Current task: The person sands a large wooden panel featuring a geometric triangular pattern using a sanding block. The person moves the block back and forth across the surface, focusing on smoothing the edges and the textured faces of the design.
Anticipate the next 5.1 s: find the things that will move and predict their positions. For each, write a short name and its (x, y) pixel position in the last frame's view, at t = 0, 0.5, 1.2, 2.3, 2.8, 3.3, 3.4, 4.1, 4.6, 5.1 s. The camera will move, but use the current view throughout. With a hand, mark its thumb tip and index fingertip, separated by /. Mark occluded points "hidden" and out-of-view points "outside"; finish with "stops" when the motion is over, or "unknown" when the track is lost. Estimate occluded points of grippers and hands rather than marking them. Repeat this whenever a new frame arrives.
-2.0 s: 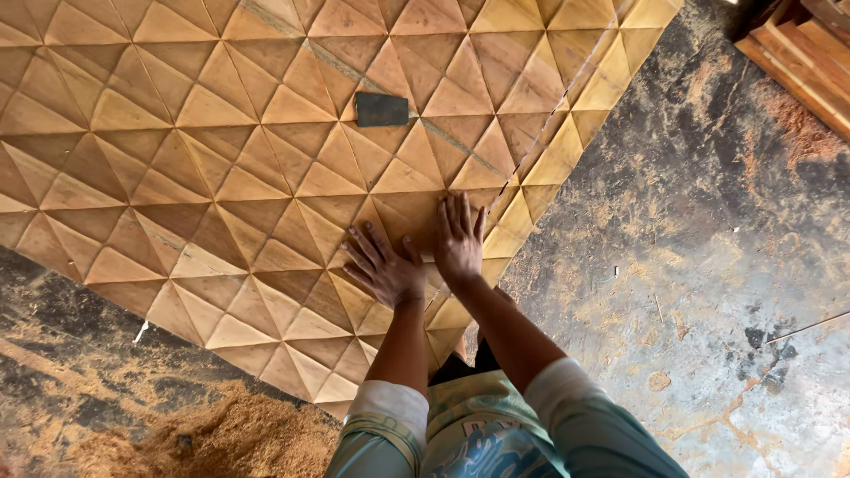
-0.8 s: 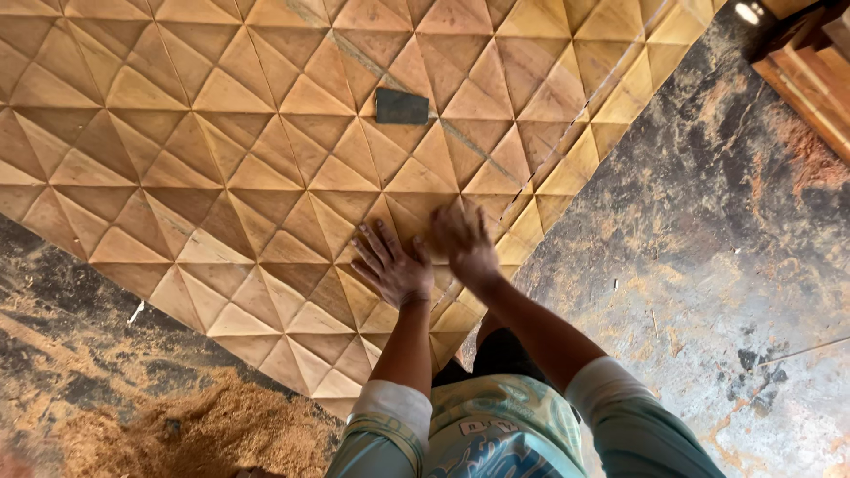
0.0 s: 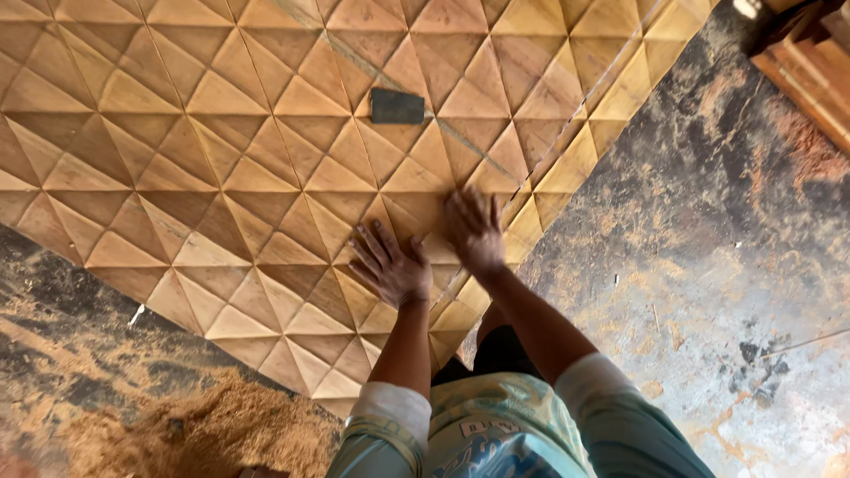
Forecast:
small brown piece of sandpaper: (464, 203) (455, 229) (450, 223) (447, 220) (459, 219) (467, 243) (468, 238) (472, 233) (468, 213) (472, 234)
right hand: (457, 233)/(445, 209) (439, 237)/(449, 209) (456, 236)/(438, 209) (458, 233)/(441, 208) (457, 252)/(451, 222) (463, 249)/(457, 222) (462, 253)/(457, 226) (466, 247)/(461, 221) stops

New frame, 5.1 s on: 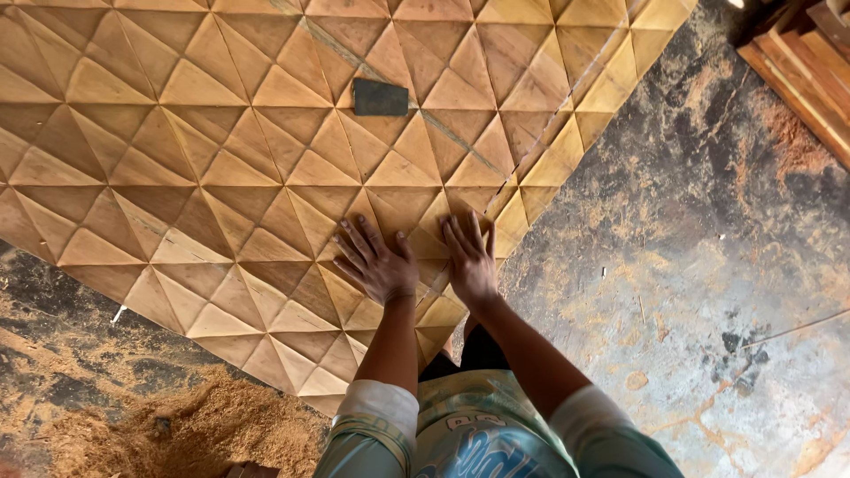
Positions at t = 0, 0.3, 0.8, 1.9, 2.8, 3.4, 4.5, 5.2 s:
small brown piece of sandpaper: (456, 227) (456, 207) (458, 232) (457, 232) (460, 234) (480, 198) (470, 195) (446, 194)
left hand: (398, 229)/(358, 213) (398, 230)/(358, 213) (398, 229)/(358, 212) (397, 229)/(357, 213) (395, 235)/(354, 217) (399, 236)/(357, 221) (487, 279)/(448, 260) (466, 230)/(423, 247)
right hand: (447, 238)/(445, 210) (450, 236)/(445, 211) (452, 243)/(444, 215) (452, 240)/(444, 215) (458, 244)/(448, 227) (483, 202)/(475, 195) (462, 197)/(478, 192) (442, 212)/(450, 195)

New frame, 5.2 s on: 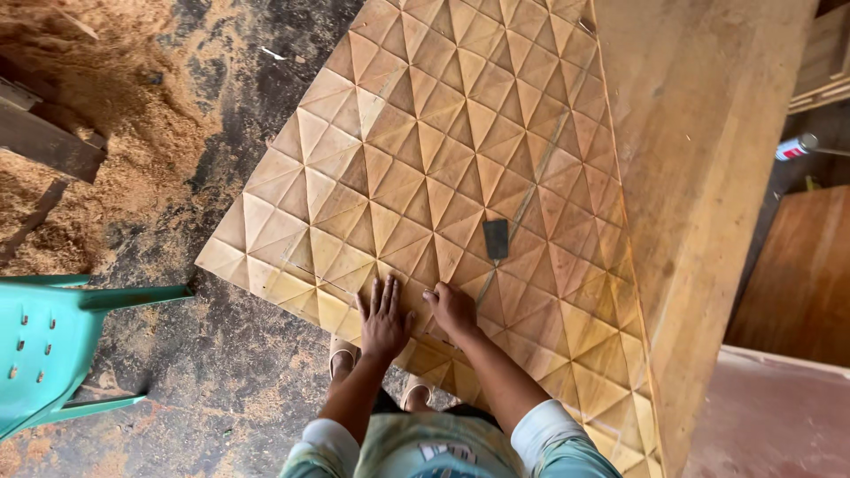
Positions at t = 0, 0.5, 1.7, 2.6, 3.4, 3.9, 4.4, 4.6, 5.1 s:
small brown piece of sandpaper: (437, 292) (449, 289) (437, 284) (444, 289) (444, 283) (431, 276) stops
left hand: (412, 313)/(394, 279) (415, 305)/(394, 275) (390, 260)/(363, 237) stops
right hand: (423, 292)/(436, 296) (423, 290)/(440, 297) (418, 288)/(434, 299) (417, 285)/(433, 294) (415, 280)/(432, 289) stops

